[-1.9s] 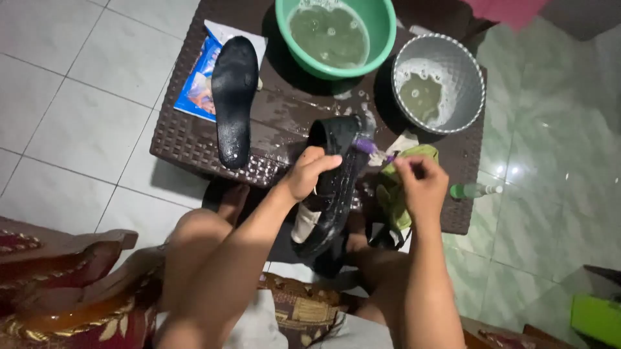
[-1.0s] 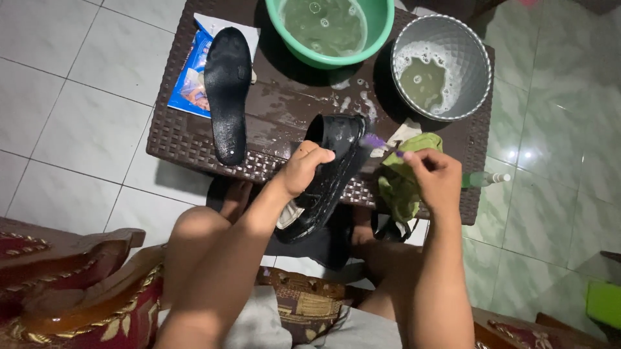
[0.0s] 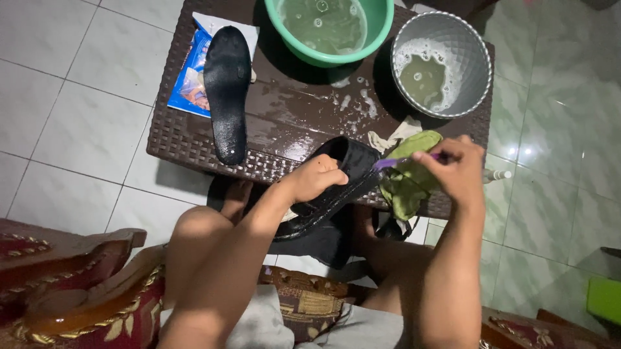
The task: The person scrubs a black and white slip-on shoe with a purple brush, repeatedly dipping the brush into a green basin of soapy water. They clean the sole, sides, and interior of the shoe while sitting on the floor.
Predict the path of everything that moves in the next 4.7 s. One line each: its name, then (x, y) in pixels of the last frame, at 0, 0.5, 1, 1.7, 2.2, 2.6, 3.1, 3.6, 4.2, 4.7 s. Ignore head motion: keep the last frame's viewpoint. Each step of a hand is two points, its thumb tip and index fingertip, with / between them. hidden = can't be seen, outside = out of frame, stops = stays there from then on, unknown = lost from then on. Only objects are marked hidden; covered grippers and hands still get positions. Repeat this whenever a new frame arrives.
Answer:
black and white slip-on shoe: (328, 190) (332, 194) (329, 183) (320, 166) (315, 148) (302, 145) (312, 146) (311, 140) (303, 137) (299, 135)
purple toothbrush: (412, 159) (424, 158) (370, 180) (378, 173) (361, 26) (355, 34) (335, 149) (354, 210) (355, 208) (334, 169)
left hand: (345, 180)/(324, 190) (349, 183)/(329, 194) (348, 153)/(345, 159) (321, 130)/(315, 148) (301, 123)/(290, 139) (293, 119)/(298, 129) (315, 131)/(320, 144) (302, 128)/(311, 132) (294, 125)/(298, 135) (289, 125)/(291, 136)
right hand: (413, 157)/(430, 161) (425, 155)/(444, 159) (374, 177)/(395, 177) (383, 174)/(398, 186) (370, 69)/(367, 41) (372, 78)/(364, 42) (346, 198)/(340, 166) (359, 261)/(361, 224) (360, 256)/(358, 225) (342, 216)/(339, 186)

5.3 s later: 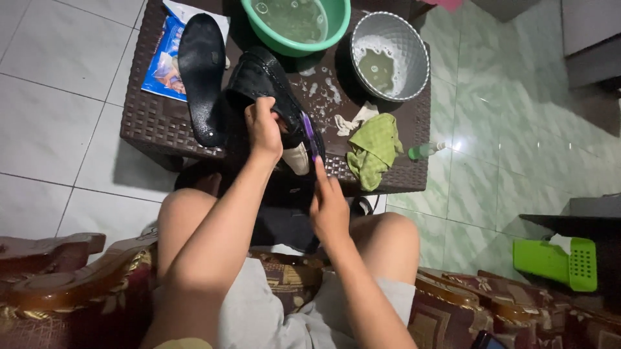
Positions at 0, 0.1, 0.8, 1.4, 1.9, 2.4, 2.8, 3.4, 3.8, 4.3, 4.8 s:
black and white slip-on shoe: (281, 111) (278, 110) (278, 107) (281, 108) (283, 107) (286, 124) (281, 135) (291, 128) (296, 122) (309, 119) (295, 127)
purple toothbrush: (313, 147) (323, 171) (339, 180) (343, 171) (347, 173) (344, 153) (355, 103) (314, 14) (379, 97) (397, 136) (373, 124)
left hand: (274, 95)/(271, 106) (270, 94)/(268, 105) (265, 93)/(262, 100) (266, 93)/(265, 97) (280, 95)/(277, 104) (337, 154)/(316, 144) (319, 151)/(309, 142) (315, 144)/(312, 146) (332, 133)/(309, 147) (358, 104)/(330, 134) (343, 118)/(315, 149)
right hand: (316, 189)/(317, 159) (324, 215)/(328, 183) (338, 216)/(345, 185) (338, 207)/(345, 179) (336, 194)/(356, 179) (331, 169)/(345, 155) (348, 130)/(359, 112) (315, 21)/(308, 11) (393, 123)/(397, 115) (421, 142)/(412, 143) (403, 127)/(396, 133)

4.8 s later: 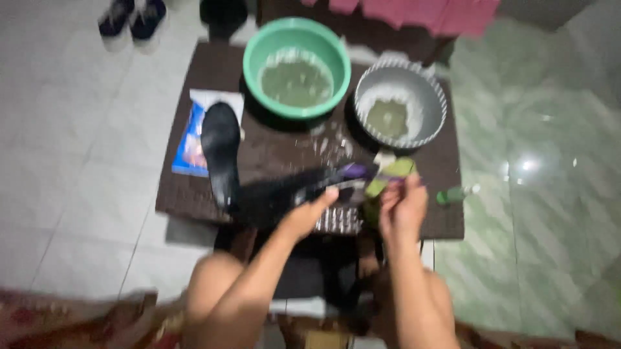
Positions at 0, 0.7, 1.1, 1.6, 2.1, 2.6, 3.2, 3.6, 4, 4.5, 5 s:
black and white slip-on shoe: (296, 191) (291, 200) (296, 199) (299, 197) (301, 201) (298, 192) (293, 201) (296, 202) (299, 204) (297, 204) (293, 203)
purple toothbrush: (380, 176) (359, 180) (358, 183) (371, 176) (402, 176) (393, 174) (379, 179) (379, 176) (386, 177) (394, 178) (384, 177)
left hand: (338, 180)/(322, 208) (333, 205)/(334, 204) (343, 202)/(325, 188) (346, 209)/(328, 197) (344, 212)/(337, 203) (324, 215)/(321, 206) (336, 205)/(329, 195) (337, 197)/(325, 191) (346, 199)/(330, 189) (342, 205)/(326, 192) (333, 205)/(322, 193)
right hand: (413, 177)/(405, 184) (385, 174)/(385, 179) (385, 176)/(383, 184) (401, 170)/(399, 176) (429, 174)/(426, 179) (414, 173)/(410, 179) (403, 176)/(401, 181) (408, 173)/(403, 178) (413, 172)/(408, 176) (426, 174)/(422, 179) (413, 172)/(409, 177)

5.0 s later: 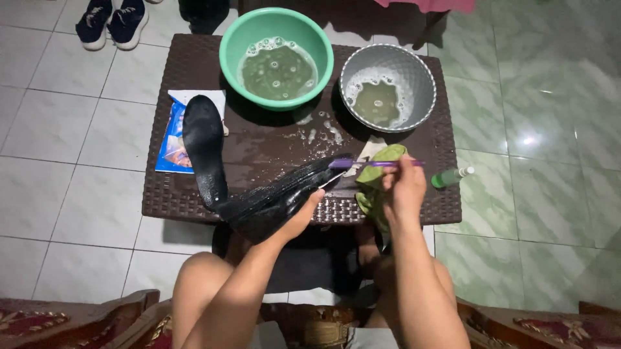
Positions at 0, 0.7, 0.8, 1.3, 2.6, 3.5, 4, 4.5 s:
black and white slip-on shoe: (282, 197) (258, 182) (258, 178) (255, 182) (271, 183) (277, 182) (286, 183) (282, 183)
purple toothbrush: (376, 164) (308, 64) (309, 70) (327, 69) (377, 156) (381, 155) (349, 164) (367, 158)
left hand: (324, 196)/(312, 184) (304, 177)/(289, 170) (303, 176)/(285, 169) (301, 172)/(278, 159) (308, 177)/(297, 162) (299, 182)/(300, 166) (306, 190)/(307, 179) (300, 183)/(301, 168)
right hand: (406, 156)/(402, 162) (315, 51)/(318, 61) (313, 57)/(319, 68) (358, 67)/(350, 72) (403, 156)/(397, 160) (408, 151)/(403, 155) (380, 156)/(373, 160) (397, 153)/(392, 159)

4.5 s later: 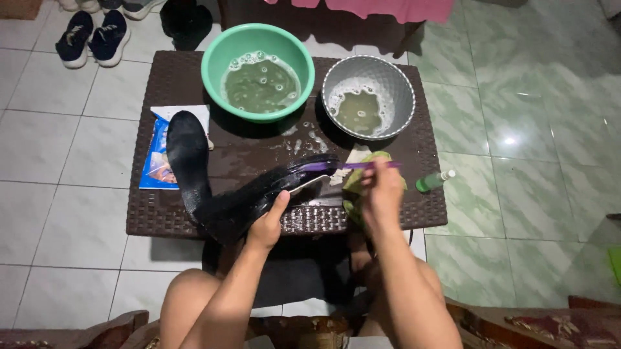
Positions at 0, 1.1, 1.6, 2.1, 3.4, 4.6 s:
black and white slip-on shoe: (267, 196) (274, 195) (272, 206) (271, 209) (262, 209) (253, 201)
purple toothbrush: (350, 166) (358, 166) (347, 168) (330, 178) (348, 166) (286, 87)
left hand: (285, 194)/(286, 179) (292, 198)/(292, 183) (314, 209)/(302, 201) (311, 199)/(299, 189) (307, 190)/(292, 184) (286, 184)/(271, 179)
right hand: (380, 160)/(374, 166) (387, 157)/(383, 162) (373, 161)/(365, 169) (360, 168)/(356, 176) (371, 167)/(360, 174) (291, 80)/(294, 88)

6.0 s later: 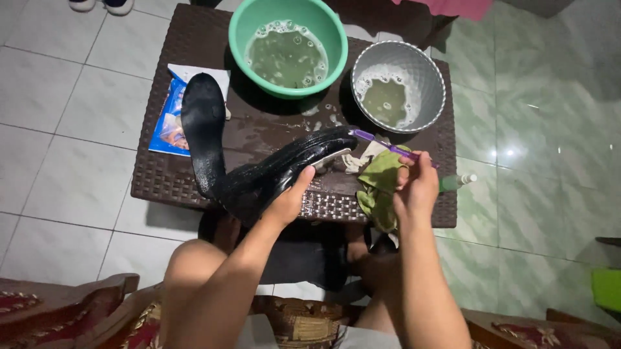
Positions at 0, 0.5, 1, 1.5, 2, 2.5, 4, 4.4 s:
black and white slip-on shoe: (283, 171) (292, 174) (293, 167) (301, 157) (306, 162) (306, 161) (328, 180) (327, 180)
purple toothbrush: (392, 147) (389, 153) (376, 145) (383, 141) (370, 154) (377, 157) (392, 176) (402, 167)
left hand: (315, 166)/(309, 153) (314, 174)/(315, 161) (289, 164)/(306, 150) (261, 148)/(291, 130) (250, 146)/(299, 137) (247, 144)/(301, 137) (288, 156)/(326, 162) (294, 154)/(327, 160)
right hand: (428, 154)/(416, 155) (420, 154)/(411, 156) (405, 150)/(397, 154) (415, 149)/(404, 147) (407, 144)/(395, 145) (414, 145)/(401, 145) (412, 154)/(400, 162) (432, 144)/(421, 156)

